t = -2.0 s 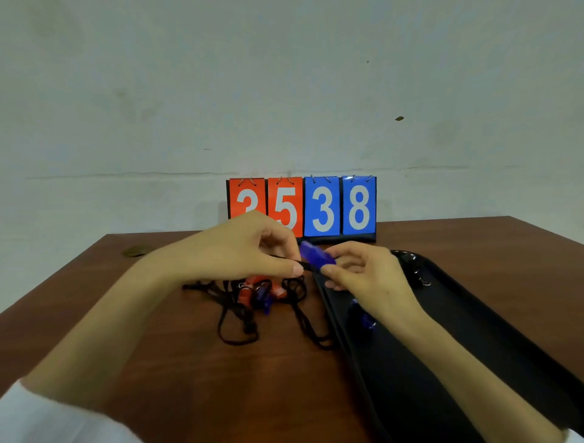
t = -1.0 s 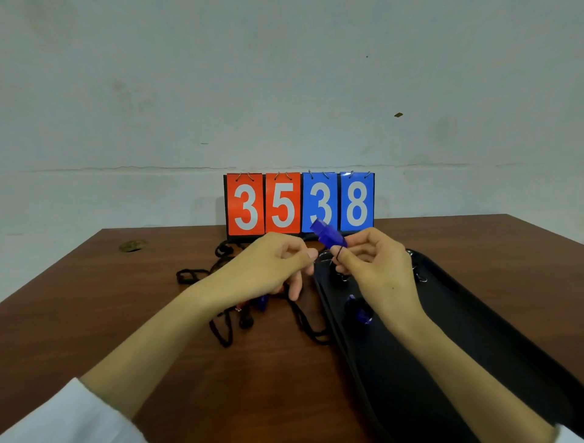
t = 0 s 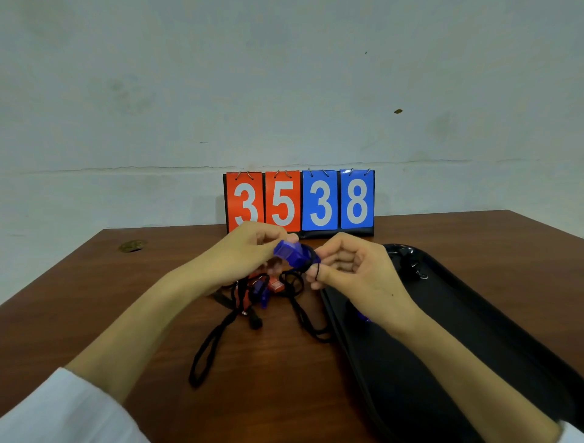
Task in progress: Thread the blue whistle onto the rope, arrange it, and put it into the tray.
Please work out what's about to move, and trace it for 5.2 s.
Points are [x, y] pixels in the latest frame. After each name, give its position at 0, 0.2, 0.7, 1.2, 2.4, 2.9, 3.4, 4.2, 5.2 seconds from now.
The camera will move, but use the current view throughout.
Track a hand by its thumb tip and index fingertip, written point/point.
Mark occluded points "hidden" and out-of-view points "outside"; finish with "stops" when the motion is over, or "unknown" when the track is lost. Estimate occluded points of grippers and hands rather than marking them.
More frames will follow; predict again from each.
blue whistle with black cord: [297, 255] [303, 244] [320, 237] [317, 263] [345, 214] [331, 223] [339, 217] [334, 228] [301, 277]
red whistle with black cord: [245, 301] [245, 301] [245, 301] [245, 301] [276, 320] [239, 299] stops
left hand: [296, 238]/[292, 259] [304, 240]/[312, 254] [314, 254]/[315, 268] [318, 264]/[310, 271] [268, 293]/[277, 280] [258, 242]/[260, 231] [251, 307]/[250, 297] [307, 264]/[314, 269] [298, 281]/[309, 262]
right hand: [307, 272]/[308, 259] [315, 263]/[316, 252] [326, 252]/[330, 246] [317, 270]/[318, 262] [343, 233]/[327, 226] [336, 240]/[326, 240] [347, 231]/[325, 229] [338, 241]/[331, 243] [316, 285]/[316, 286]

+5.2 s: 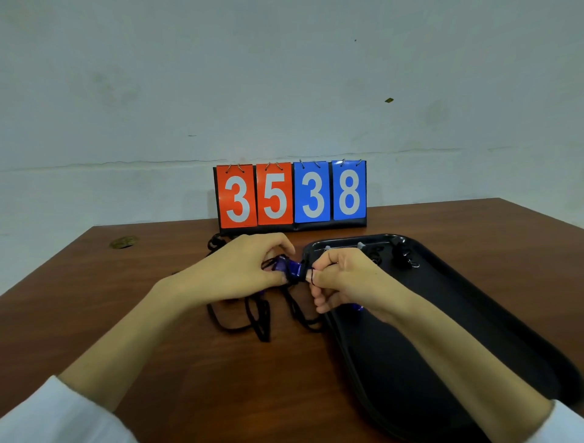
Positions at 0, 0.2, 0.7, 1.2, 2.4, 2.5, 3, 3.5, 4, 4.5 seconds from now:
blue whistle with black cord: [291, 269] [297, 274] [297, 282] [275, 310] [276, 294] [273, 297] [291, 248] [306, 254] [294, 270] [287, 268]
left hand: [289, 272]/[299, 254] [274, 251]/[286, 255] [305, 268]/[319, 257] [284, 232]/[289, 234] [302, 249]/[285, 263] [299, 247]/[282, 263] [290, 247]/[278, 276] [296, 265]/[298, 284] [297, 249]/[303, 247] [289, 244]/[288, 236]
right hand: [306, 276]/[306, 277] [309, 278]/[314, 279] [307, 287]/[305, 291] [294, 311]/[292, 308] [293, 290]/[292, 287] [290, 294]/[289, 291] [299, 264]/[298, 263] [318, 260]/[319, 258] [304, 274]/[306, 268] [298, 270]/[298, 262]

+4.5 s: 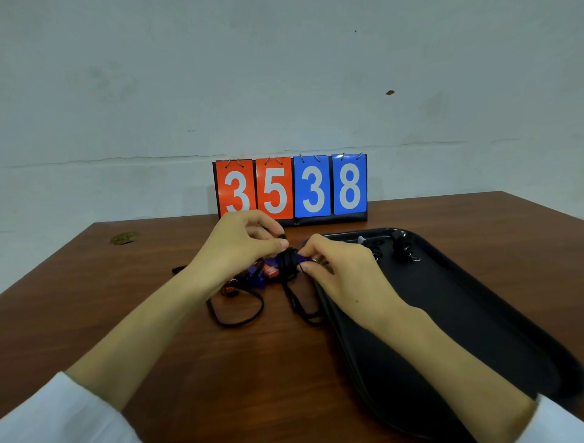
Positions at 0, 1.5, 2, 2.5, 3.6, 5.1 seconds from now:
blue whistle with black cord: [287, 262] [269, 313] [272, 296] [272, 288] [288, 291] [399, 277]
left hand: [289, 238]/[288, 230] [262, 297]/[265, 301] [268, 278]/[263, 288] [267, 274]/[281, 271] [285, 254]/[294, 257] [227, 259]/[234, 255]
right hand: [299, 264]/[299, 255] [293, 314]/[275, 307] [287, 293]/[285, 288] [287, 285]/[283, 277] [291, 274]/[302, 262] [377, 273]/[401, 272]

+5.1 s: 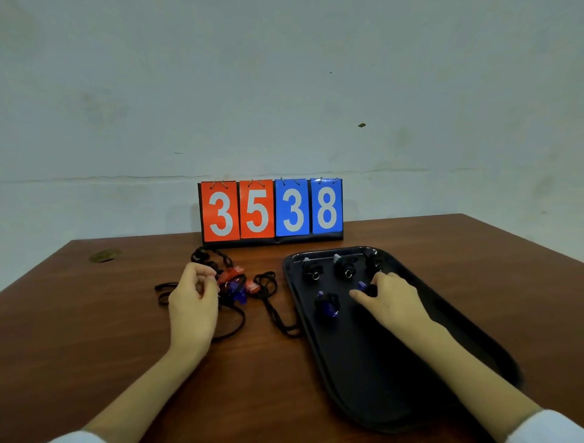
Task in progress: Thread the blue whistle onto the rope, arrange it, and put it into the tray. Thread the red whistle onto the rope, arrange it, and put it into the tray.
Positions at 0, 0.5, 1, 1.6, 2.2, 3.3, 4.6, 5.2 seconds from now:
blue whistle with black cord: [237, 290] [231, 295] [225, 290] [232, 207] [285, 148] [300, 155] [273, 185] [250, 233]
left hand: [209, 275]/[217, 271] [238, 290]/[234, 275] [206, 283]/[206, 269] [231, 233]/[203, 198] [250, 220]/[242, 224] [285, 210]/[289, 222] [268, 208]/[273, 224] [264, 203]/[254, 223]
right hand: [349, 287]/[371, 286] [241, 291]/[248, 287] [222, 297]/[235, 288] [228, 205]/[235, 212] [292, 137]/[285, 156] [298, 161]/[287, 163] [276, 198]/[286, 195] [265, 244]/[261, 239]

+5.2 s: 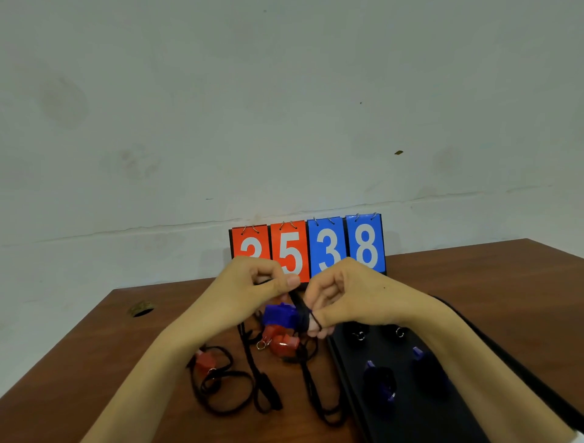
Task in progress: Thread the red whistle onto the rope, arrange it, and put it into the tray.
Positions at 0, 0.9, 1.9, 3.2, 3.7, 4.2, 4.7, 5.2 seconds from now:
blue whistle with black cord: [287, 317] [320, 251] [304, 299] [296, 336] [296, 293] [321, 245] [321, 273] [295, 303]
left hand: [302, 277]/[292, 298] [310, 274]/[310, 304] [299, 266]/[291, 303] [324, 299]/[299, 325] [289, 282]/[293, 299] [313, 291]/[312, 322] [305, 292]/[305, 306] [291, 270]/[298, 268]
right hand: [305, 324]/[300, 317] [330, 263]/[334, 256] [323, 313]/[314, 304] [314, 329]/[308, 324] [314, 306]/[307, 298] [328, 260]/[331, 255] [332, 276]/[331, 269] [308, 296]/[302, 290]

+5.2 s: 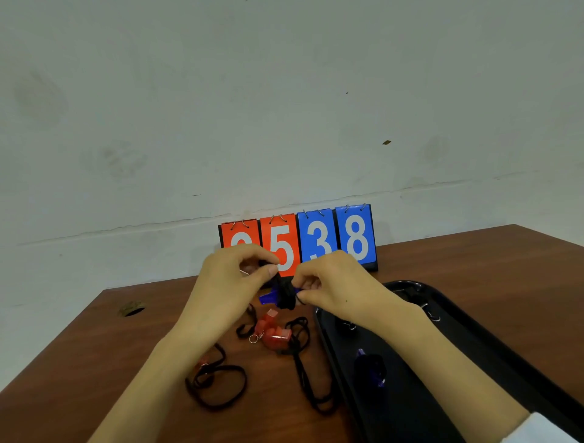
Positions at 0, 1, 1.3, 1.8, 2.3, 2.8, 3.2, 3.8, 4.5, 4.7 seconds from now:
blue whistle with black cord: [281, 296] [281, 244] [281, 244] [283, 254] [282, 247] [277, 261] [272, 269] [278, 263] [336, 306] [382, 309]
left hand: [276, 264]/[283, 261] [267, 241]/[262, 219] [264, 246]/[272, 232] [268, 259]/[269, 258] [269, 254]/[268, 240] [269, 256]/[276, 239] [265, 262]/[251, 249] [266, 267]/[264, 227] [334, 305]/[337, 277] [382, 322]/[377, 287]
right hand: [294, 289]/[289, 283] [286, 261]/[269, 263] [284, 260]/[269, 263] [282, 276]/[276, 271] [280, 269]/[273, 266] [271, 281]/[267, 279] [271, 286]/[260, 282] [275, 283]/[271, 280] [350, 310]/[338, 327] [377, 324]/[384, 292]

